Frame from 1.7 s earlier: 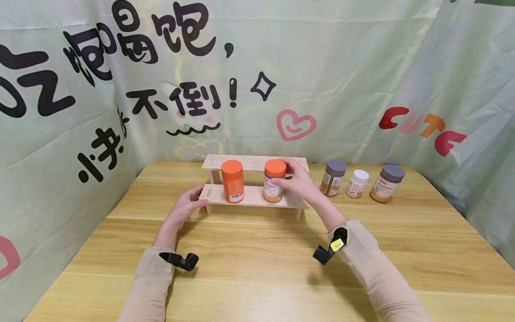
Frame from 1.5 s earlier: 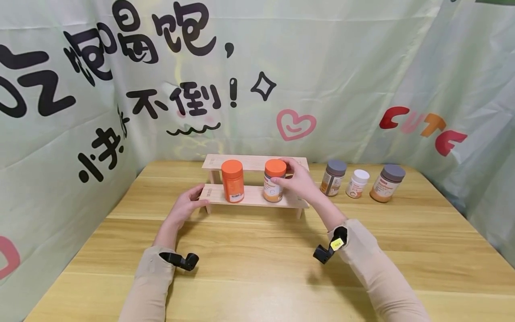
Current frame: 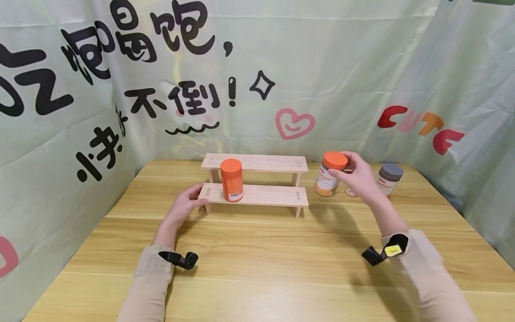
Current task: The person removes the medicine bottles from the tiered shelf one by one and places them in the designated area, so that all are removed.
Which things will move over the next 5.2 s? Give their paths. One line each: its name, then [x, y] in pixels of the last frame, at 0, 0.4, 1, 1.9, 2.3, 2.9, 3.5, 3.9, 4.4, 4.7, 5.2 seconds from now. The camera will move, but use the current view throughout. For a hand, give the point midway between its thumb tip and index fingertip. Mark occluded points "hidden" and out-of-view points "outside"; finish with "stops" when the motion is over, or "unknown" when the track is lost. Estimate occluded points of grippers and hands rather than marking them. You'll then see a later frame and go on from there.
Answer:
orange-capped bottle with white label: [330, 174] [346, 177] [344, 193] [341, 198] stops
right hand: [339, 162] [356, 165] [354, 183] [351, 189] [351, 189] [353, 183] [344, 166] [321, 158] [280, 161] [262, 164] [241, 169]

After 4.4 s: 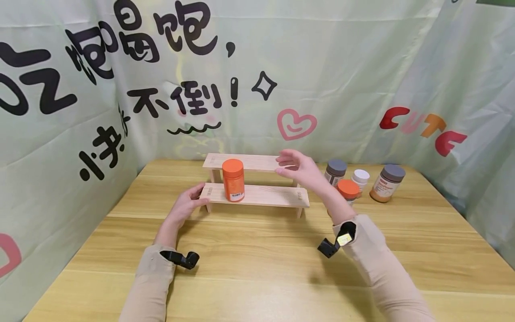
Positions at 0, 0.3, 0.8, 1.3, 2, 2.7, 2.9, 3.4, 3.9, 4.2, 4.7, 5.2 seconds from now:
tall all-orange bottle: [233, 181] [233, 181] [233, 181] [233, 180] [253, 179] [303, 158] [318, 155] [352, 155] [377, 164] [381, 174] [379, 192] [375, 202]
right hand: [282, 161] [264, 164] [243, 169] [238, 171] [258, 168] [312, 145] [328, 141] [365, 142] [392, 154] [395, 165] [392, 182] [388, 191]

